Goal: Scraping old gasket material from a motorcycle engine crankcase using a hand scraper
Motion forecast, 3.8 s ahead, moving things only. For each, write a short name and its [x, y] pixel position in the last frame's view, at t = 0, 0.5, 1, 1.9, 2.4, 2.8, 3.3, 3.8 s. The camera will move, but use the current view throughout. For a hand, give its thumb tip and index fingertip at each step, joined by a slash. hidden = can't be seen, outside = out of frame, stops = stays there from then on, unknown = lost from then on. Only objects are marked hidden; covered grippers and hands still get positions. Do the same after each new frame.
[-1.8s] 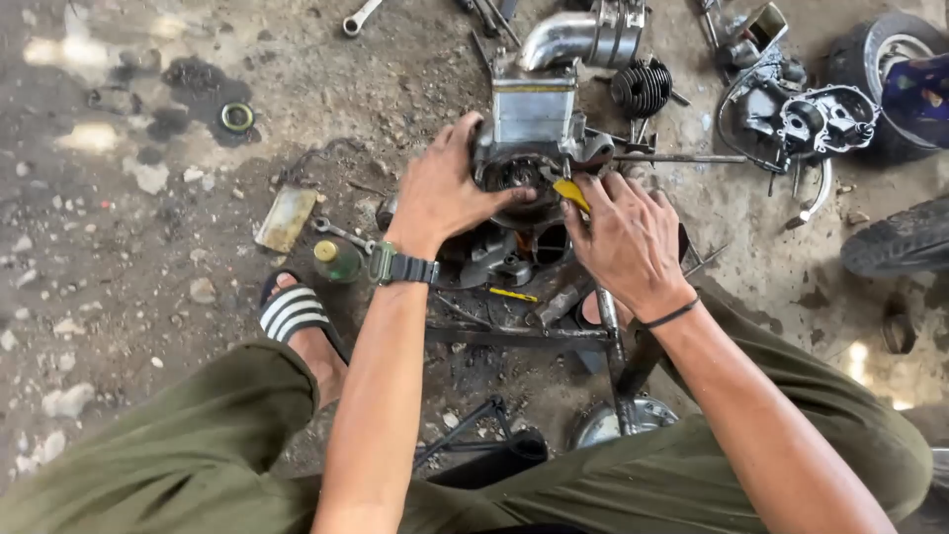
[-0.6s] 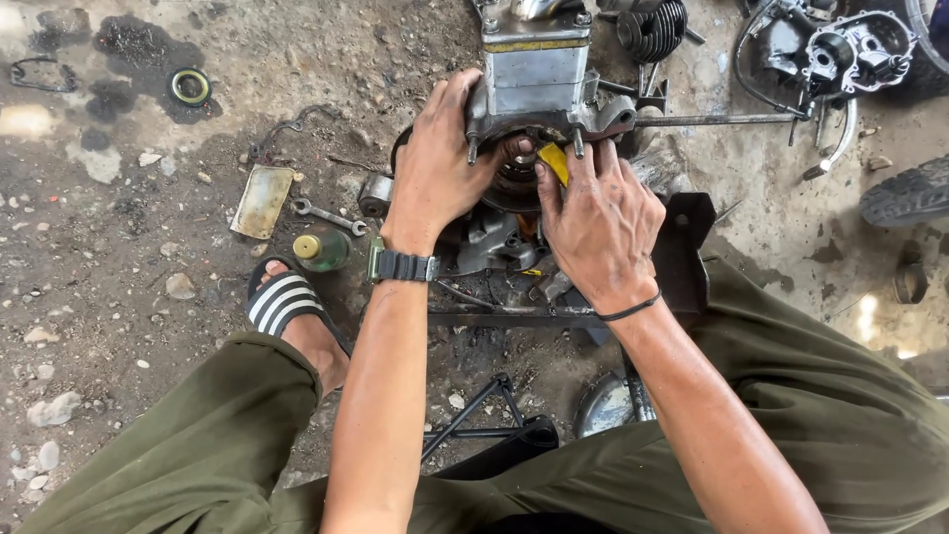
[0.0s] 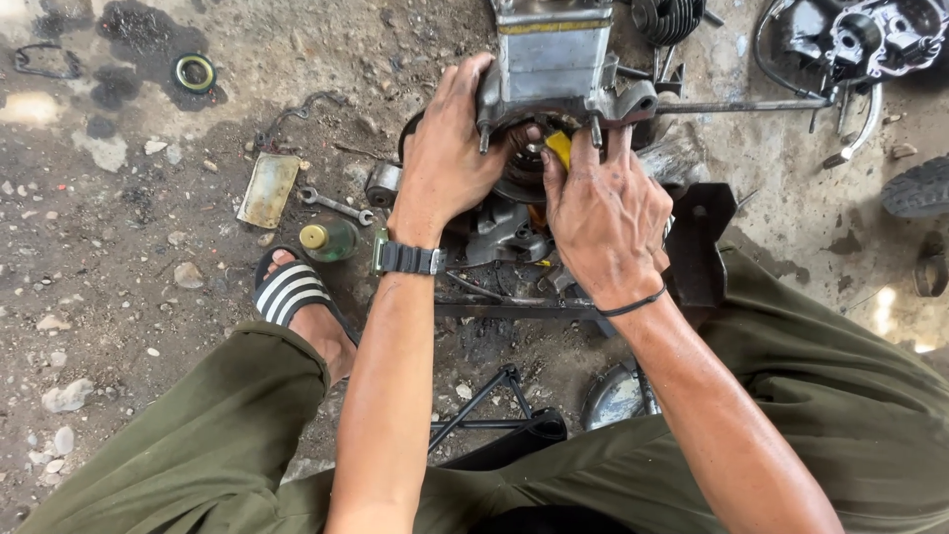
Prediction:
left hand: [536, 134]/[497, 59] [536, 136]/[498, 56] [536, 121]/[489, 80] [539, 125]/[498, 52] stops

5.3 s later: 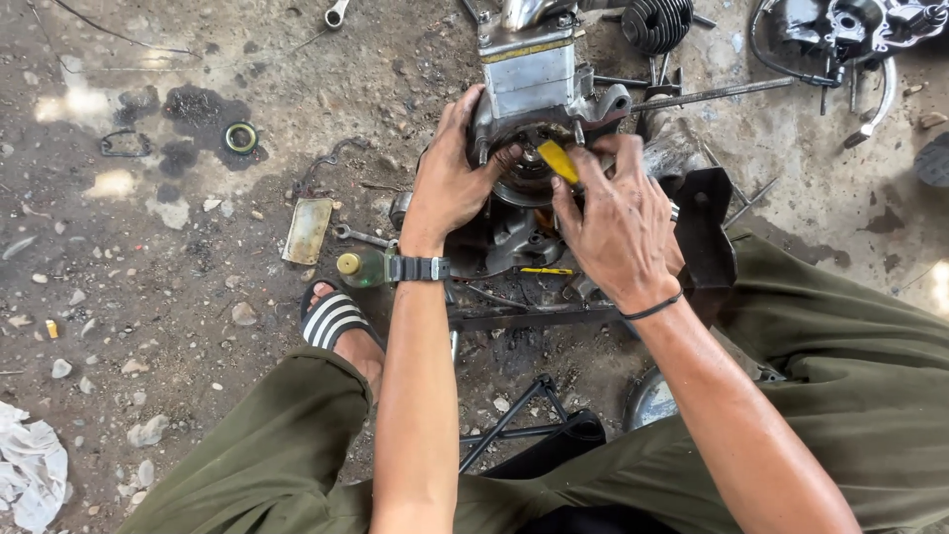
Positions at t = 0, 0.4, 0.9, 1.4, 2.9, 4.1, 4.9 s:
yellow and black utility knife: [560, 165] [557, 178] [548, 173] stops
right hand: [560, 177]/[577, 150] [554, 194]/[575, 166] [546, 187]/[567, 160] [538, 194]/[556, 168] [542, 190]/[556, 172] stops

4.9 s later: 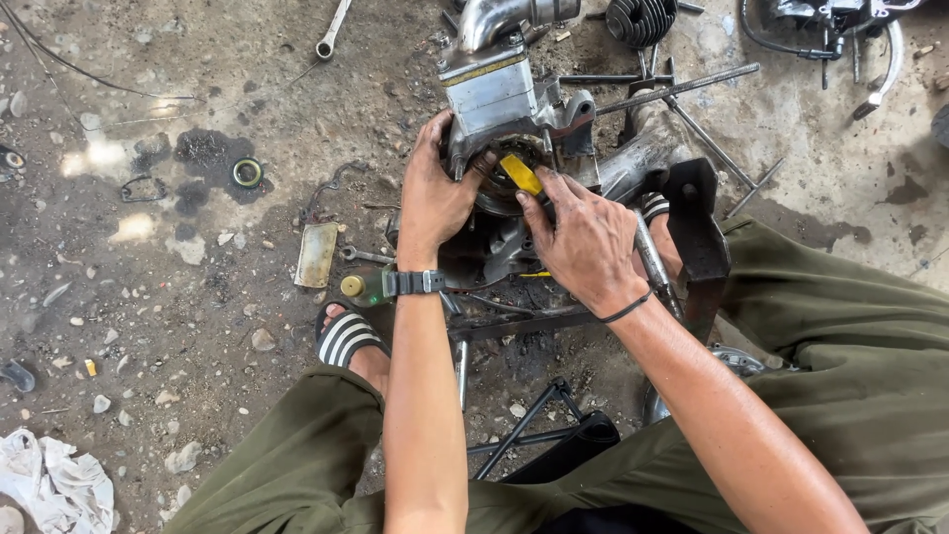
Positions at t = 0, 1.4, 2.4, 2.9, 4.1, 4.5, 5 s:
yellow and black utility knife: [525, 179] [530, 177] [526, 174] [530, 174] [547, 186] [562, 179] [538, 172]
left hand: [500, 155]/[461, 111] [496, 161]/[461, 108] [495, 151]/[453, 109] [501, 152]/[458, 109] [523, 164]/[463, 105] [513, 150]/[461, 98] [501, 147]/[456, 97]
right hand: [525, 193]/[539, 173] [530, 191]/[549, 171] [527, 192]/[539, 170] [530, 191]/[542, 171] [549, 197]/[563, 174] [566, 191]/[578, 171] [538, 191]/[558, 168]

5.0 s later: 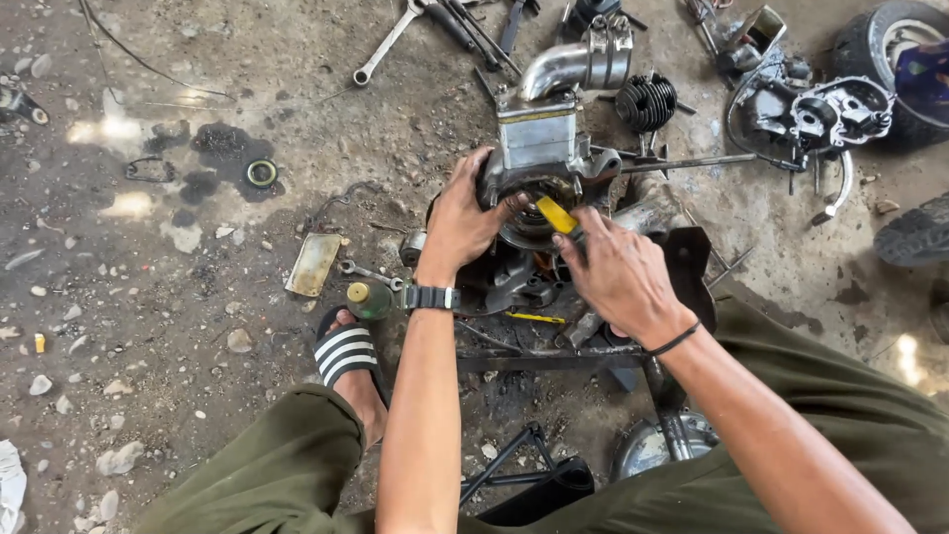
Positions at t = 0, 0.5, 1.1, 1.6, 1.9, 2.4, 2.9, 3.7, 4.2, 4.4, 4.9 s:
right hand: [563, 237]/[577, 221] [551, 238]/[558, 207] [548, 238]/[557, 209] [550, 239]/[559, 213] [550, 239]/[560, 210] [557, 242]/[567, 212] stops

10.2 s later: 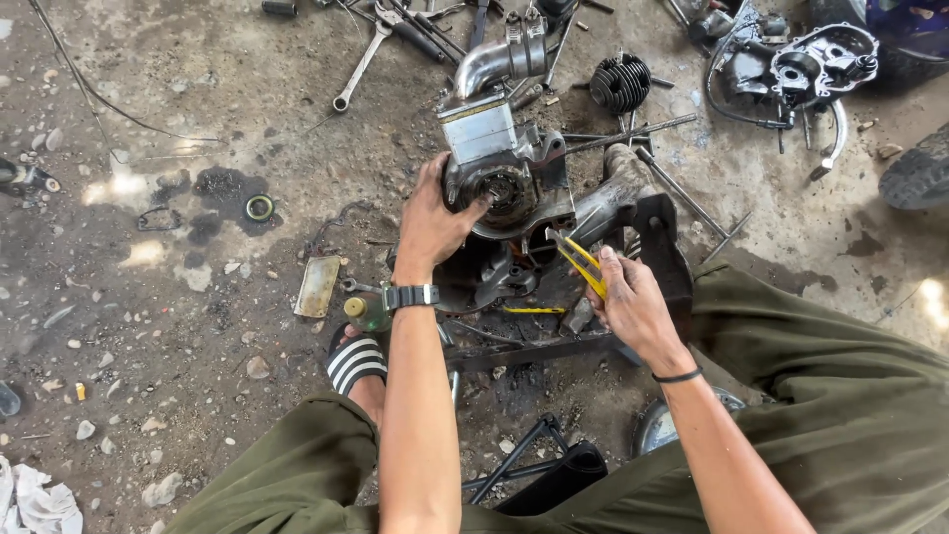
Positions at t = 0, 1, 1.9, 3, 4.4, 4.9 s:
yellow and black utility knife: [584, 267] [576, 258] [547, 201] [513, 189] [503, 183] [505, 184]
left hand: [495, 201]/[454, 155] [501, 199]/[456, 153] [499, 187]/[456, 155] [493, 176]/[463, 159] stops
right hand: [606, 251]/[582, 274] [573, 263]/[570, 262] [548, 211]/[554, 188] [506, 190]/[523, 176] stops

